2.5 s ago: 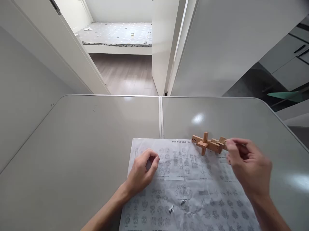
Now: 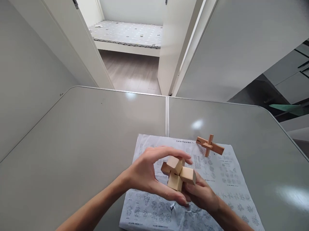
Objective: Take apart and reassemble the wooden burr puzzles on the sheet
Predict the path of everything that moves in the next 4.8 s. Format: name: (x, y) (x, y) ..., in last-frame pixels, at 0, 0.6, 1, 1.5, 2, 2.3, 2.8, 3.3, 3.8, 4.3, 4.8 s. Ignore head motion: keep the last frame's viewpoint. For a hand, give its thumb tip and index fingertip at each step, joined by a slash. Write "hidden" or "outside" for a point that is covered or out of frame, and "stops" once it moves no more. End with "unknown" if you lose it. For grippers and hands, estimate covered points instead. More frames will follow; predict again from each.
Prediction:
light wooden notched puzzle block: (174, 165) (197, 162) (199, 163) (203, 158) (200, 141) (195, 137) (176, 138) (172, 138) (165, 137) (163, 141) (153, 141)
light wooden C-shaped puzzle block: (180, 172) (198, 171) (196, 166) (199, 162) (191, 143) (188, 140) (179, 138) (182, 139) (177, 133) (187, 120) (182, 129)
light wooden notched block with stamp: (176, 178) (193, 175) (192, 172) (196, 169) (194, 149) (190, 146) (181, 135) (177, 142) (177, 134) (192, 121) (186, 129)
left hand: (189, 216)/(190, 164) (215, 218)/(223, 159) (212, 208)/(219, 158) (208, 190)/(225, 154) (214, 168)/(208, 130) (206, 165)/(201, 130) (194, 140)/(183, 151) (188, 135)/(180, 153) (185, 137)/(177, 152) (171, 156)/(166, 140) (153, 152)/(160, 138)
right hand: (183, 182)/(173, 192) (195, 178)/(192, 195) (191, 171)/(184, 182) (195, 163)/(190, 173) (197, 148)/(188, 150) (194, 147)/(192, 155) (179, 151)/(191, 132) (170, 154)/(173, 133) (169, 148)/(175, 128) (182, 132)/(191, 115) (177, 144)/(183, 121)

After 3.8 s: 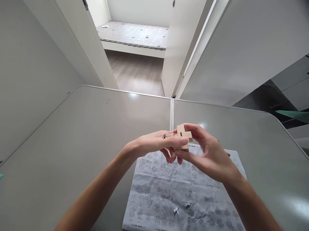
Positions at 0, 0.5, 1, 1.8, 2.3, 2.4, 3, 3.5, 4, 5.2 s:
light wooden notched puzzle block: (171, 140) (167, 143) (156, 142) hidden hidden hidden hidden hidden hidden hidden
light wooden C-shaped puzzle block: (183, 136) (193, 123) (188, 132) (183, 135) (180, 140) (179, 139) (183, 139) (184, 139) (181, 142) (195, 139)
light wooden notched block with stamp: (182, 137) (198, 124) (193, 132) (187, 137) (186, 144) (187, 144) (188, 142) (189, 141) (186, 145) (197, 142)
left hand: (193, 141)/(183, 155) (175, 158)/(170, 142) (157, 154)/(163, 139) (180, 141)/(175, 144) (179, 144)/(170, 150) (180, 143)/(171, 149) (177, 139)/(174, 145) (180, 141)/(172, 147) (166, 141)/(165, 152) (193, 136)/(172, 147)
right hand: (175, 151)/(180, 130) (189, 135)/(197, 118) (183, 147)/(189, 124) (179, 149)/(185, 129) (179, 153)/(177, 136) (179, 152)/(178, 135) (176, 151)/(181, 131) (181, 153)/(184, 130) (181, 156)/(182, 133) (188, 154)/(190, 129)

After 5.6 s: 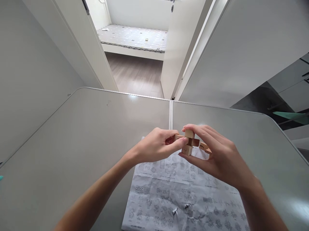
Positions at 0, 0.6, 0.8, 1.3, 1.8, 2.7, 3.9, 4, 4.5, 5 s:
light wooden C-shaped puzzle block: (185, 139) (164, 130) (150, 129) (147, 141) (144, 142) stops
light wooden notched block with stamp: (188, 142) (181, 144) (172, 147) (161, 146) (155, 146) stops
left hand: (186, 140)/(171, 151) (166, 131)/(155, 142) (152, 130)/(145, 140) (148, 147)/(141, 152) (138, 150)/(133, 153) (135, 121)/(133, 126) (136, 124)/(133, 130) stops
right hand: (184, 150)/(182, 133) (177, 152)/(177, 137) (168, 155)/(168, 141) (159, 152)/(156, 142) (164, 158)/(157, 143) (227, 164)/(227, 170) (216, 162)/(216, 165) (216, 162)/(216, 165) (217, 163)/(217, 163) (217, 161)/(219, 160)

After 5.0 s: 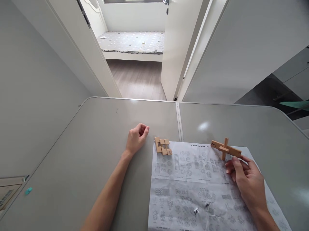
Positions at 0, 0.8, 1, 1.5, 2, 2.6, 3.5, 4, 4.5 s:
brown wooden slat with side notch: (224, 150) (214, 151) (207, 152) (200, 156) (200, 157) (200, 157) (197, 155) (200, 157) (201, 157)
brown wooden notched slat marked 3: (226, 149) (213, 147) (203, 148) (196, 150) (195, 157) (195, 156) (192, 155) stops
brown wooden slat with oval slot: (225, 148) (212, 147) (203, 147) (197, 148) (202, 155) (202, 154) (199, 152) stops
left hand: (148, 128)/(146, 133) (154, 128)/(152, 134) (186, 147)/(179, 139) (213, 169)/(193, 140) (211, 172)/(197, 141) (207, 171)/(197, 143) (208, 168)/(194, 142) (212, 171)/(194, 142) (215, 174)/(194, 143)
right hand: (232, 157)/(233, 156) (225, 147)/(219, 151) (215, 147)/(209, 152) (207, 152)/(201, 153) (207, 149)/(200, 154) (206, 150)/(199, 153) (207, 149)/(198, 151) (206, 150)/(196, 152) (206, 152)/(199, 156)

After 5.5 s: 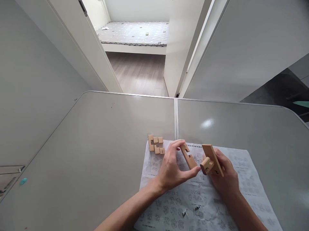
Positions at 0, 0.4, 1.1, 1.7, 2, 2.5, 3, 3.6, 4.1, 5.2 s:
brown wooden slat with side notch: (189, 157) (190, 164) (172, 142) stops
brown wooden notched slat marked 3: (208, 165) (203, 165) (196, 162) (198, 159) (199, 159) (201, 163) (202, 165) (202, 167) (198, 163) (186, 146)
brown wooden slat with oval slot: (213, 160) (210, 160) (203, 160) (200, 161) (200, 162) (202, 166) (204, 168) (207, 171) (217, 165) (206, 157)
left hand: (198, 169)/(186, 144) (195, 171)/(192, 152) (182, 161)/(193, 153) (189, 154)/(191, 156) (190, 155)/(191, 157) (192, 157)/(191, 159) (194, 159)/(193, 161) (197, 162)/(195, 161) (195, 157)/(193, 161) (181, 149)/(182, 144)
right hand: (210, 155)/(210, 164) (207, 156)/(207, 162) (209, 151)/(204, 158) (212, 155)/(198, 154) (217, 157)/(190, 152) (217, 161)/(192, 155) (215, 165)/(194, 156) (217, 164)/(193, 156) (215, 159)/(208, 158) (204, 149)/(200, 151)

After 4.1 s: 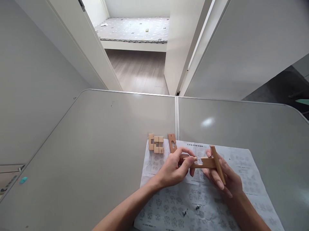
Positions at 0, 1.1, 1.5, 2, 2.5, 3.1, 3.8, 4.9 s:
brown wooden notched slat marked 3: (199, 163) (187, 145) (175, 140) (178, 144) (178, 148) stops
brown wooden slat with oval slot: (218, 165) (207, 156) (186, 145) (185, 146) stops
left hand: (196, 157)/(194, 161) (182, 149)/(182, 144) (174, 146)/(173, 141) (178, 153)/(175, 146) (147, 135)/(146, 135) (140, 131)/(139, 133) stops
right hand: (216, 158)/(208, 157) (205, 149)/(201, 150) (185, 145)/(186, 149) (184, 147)/(186, 141) (198, 152)/(195, 148) (206, 151)/(202, 155) (209, 151)/(207, 158) (207, 152)/(206, 158)

